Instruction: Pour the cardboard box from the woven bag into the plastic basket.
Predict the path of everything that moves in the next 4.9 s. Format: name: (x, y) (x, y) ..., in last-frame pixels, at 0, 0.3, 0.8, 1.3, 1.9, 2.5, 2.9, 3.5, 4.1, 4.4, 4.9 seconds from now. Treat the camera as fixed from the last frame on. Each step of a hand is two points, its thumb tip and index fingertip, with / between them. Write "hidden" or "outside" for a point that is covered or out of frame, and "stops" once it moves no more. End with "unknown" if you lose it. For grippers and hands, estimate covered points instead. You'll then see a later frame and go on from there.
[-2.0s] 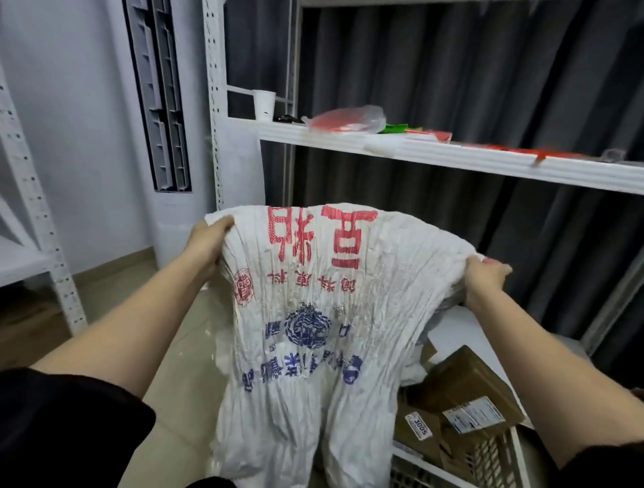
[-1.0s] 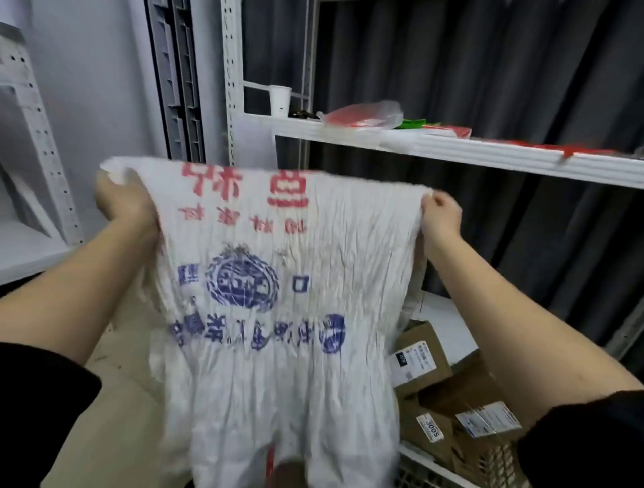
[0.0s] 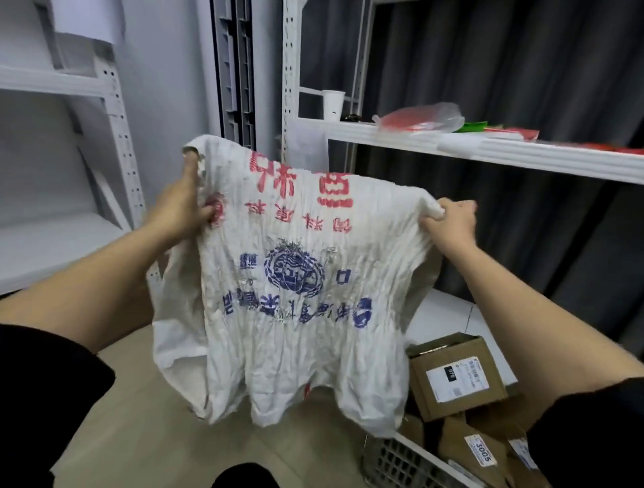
white woven bag with printed text: (292, 287) (288, 290) (303, 300) (321, 312) (321, 319) (325, 308) (373, 320) (359, 329) (334, 328) (314, 335) (281, 286)
left hand: (216, 207)/(191, 146) (200, 213)/(183, 167) (220, 224)/(218, 195) (332, 263)/(326, 216) (363, 256)/(375, 221) (352, 238)/(368, 215) (318, 240)/(303, 207) (307, 213)/(285, 204) (334, 215)/(328, 209) (292, 214)/(298, 211) (233, 165)/(239, 156)
right hand: (425, 216)/(431, 212) (434, 232)/(456, 227) (428, 243)/(435, 239) (347, 223)/(355, 227) (360, 208)/(364, 212) (378, 202)/(376, 201) (423, 190)/(405, 203) (431, 199)/(417, 219) (328, 284)/(338, 225) (339, 303)/(342, 275) (351, 309)/(348, 293)

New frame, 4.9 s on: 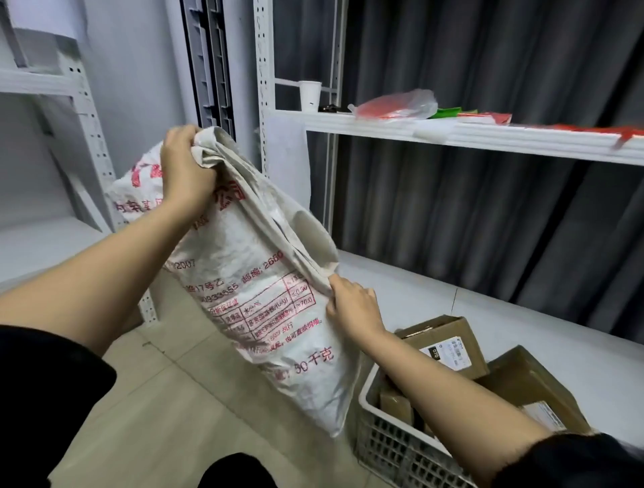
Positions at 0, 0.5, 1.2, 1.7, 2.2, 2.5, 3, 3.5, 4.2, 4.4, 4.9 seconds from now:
white woven bag with printed text: (262, 277) (268, 274) (284, 276) (253, 321) (272, 307) (263, 295) (277, 309) (272, 295) (269, 295) (271, 289) (291, 290)
left hand: (205, 158)/(211, 149) (188, 162)/(197, 156) (209, 158)/(215, 153) (172, 165)/(165, 166) (153, 168)/(144, 171) (147, 161)/(148, 169) (149, 164)/(143, 167) (145, 144)/(141, 145) (143, 162)/(128, 160) (165, 148)/(152, 147) (277, 138)/(268, 134)
right hand: (333, 296)/(329, 281) (344, 312)/(344, 301) (351, 278)/(356, 280) (334, 354)/(334, 326) (362, 311)/(373, 294) (368, 344)/(373, 321) (407, 341)/(420, 342) (427, 347)/(411, 351) (424, 320)/(440, 330) (423, 349)/(430, 350) (312, 287)/(352, 227)

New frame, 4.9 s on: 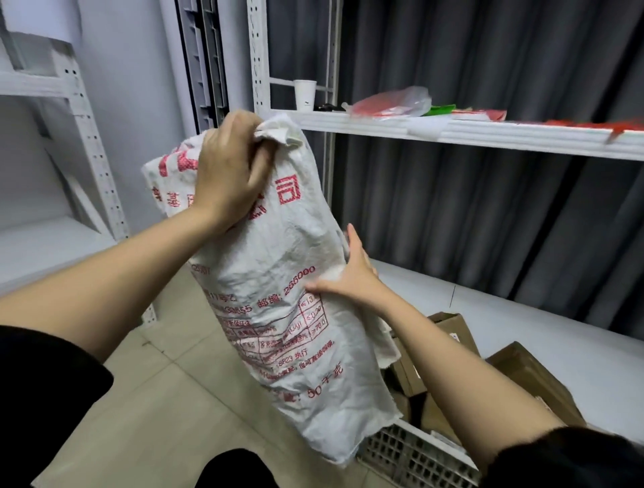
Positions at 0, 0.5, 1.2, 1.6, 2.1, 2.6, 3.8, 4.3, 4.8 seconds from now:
white woven bag with printed text: (282, 287) (347, 243) (362, 297) (355, 333) (334, 353) (334, 341) (359, 341) (332, 324) (354, 296)
left hand: (265, 136)/(257, 132) (290, 218)/(230, 167) (301, 244)/(300, 240) (299, 241)/(272, 218) (298, 298)/(296, 254) (268, 265)/(264, 271) unknown
right hand: (304, 284)/(345, 225) (395, 223)/(396, 221) (435, 245)/(433, 248) (427, 270)/(416, 269) (398, 324)/(399, 285) (406, 280)/(421, 287) (443, 276)/(432, 284) (389, 324)/(373, 329) (424, 308)/(423, 289)

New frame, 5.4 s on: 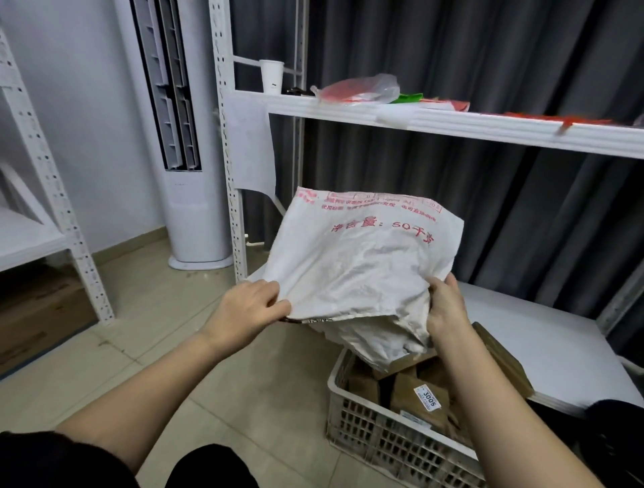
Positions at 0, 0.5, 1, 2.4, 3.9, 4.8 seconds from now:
white woven bag with printed text: (357, 272) (353, 268) (331, 284) (249, 350) (272, 379) (270, 361)
left hand: (267, 296)/(276, 302) (301, 295)/(278, 267) (297, 309)/(304, 302) (203, 367)/(206, 358) (250, 455)/(260, 402) (248, 389)/(247, 392)
right hand: (413, 276)/(426, 257) (403, 265)/(403, 246) (399, 275)/(393, 269) (290, 349)/(290, 347) (277, 415)/(271, 397) (272, 390)/(273, 372)

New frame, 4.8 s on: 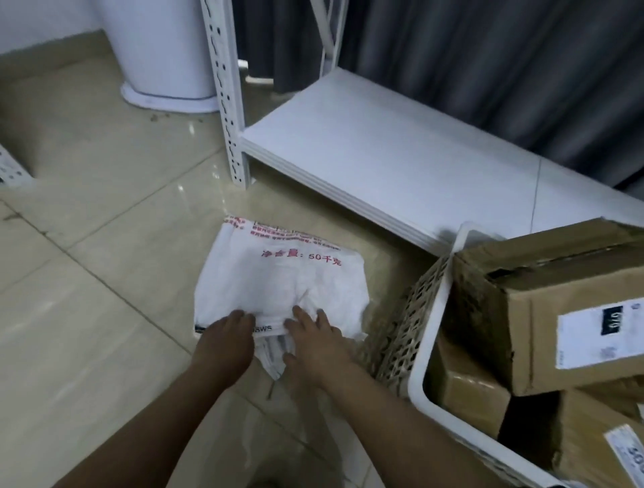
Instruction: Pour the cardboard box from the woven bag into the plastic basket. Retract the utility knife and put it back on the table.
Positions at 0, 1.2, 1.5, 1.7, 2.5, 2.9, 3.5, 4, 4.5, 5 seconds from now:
white woven bag with printed text: (282, 284) outside stops
left hand: (241, 343)/(240, 343) outside outside outside outside outside unknown
right hand: (285, 350)/(288, 314) outside outside outside outside outside unknown

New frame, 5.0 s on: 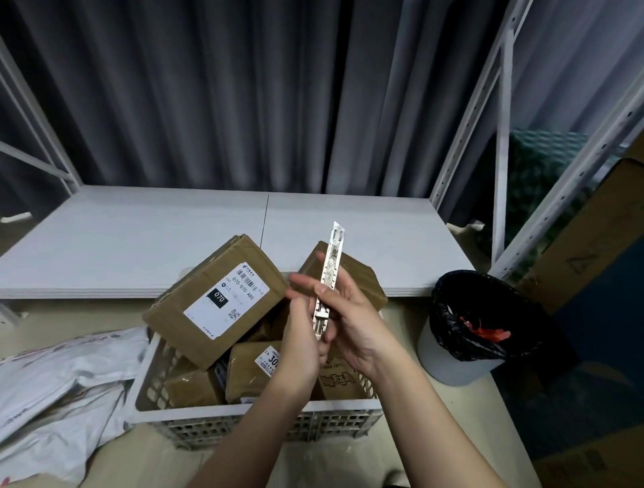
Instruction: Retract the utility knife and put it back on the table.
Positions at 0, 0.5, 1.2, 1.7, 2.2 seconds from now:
metal utility knife: (328, 280) (321, 282) (347, 269) (350, 264) (409, 270)
left hand: (306, 288)/(340, 308) (307, 292)/(336, 299) (345, 299)/(357, 304) (353, 314)/(356, 296) (375, 264)/(380, 252)
right hand: (310, 282)/(309, 254) (309, 290)/(299, 274) (337, 273)/(337, 250) (336, 276)/(326, 278) (404, 276)/(402, 273)

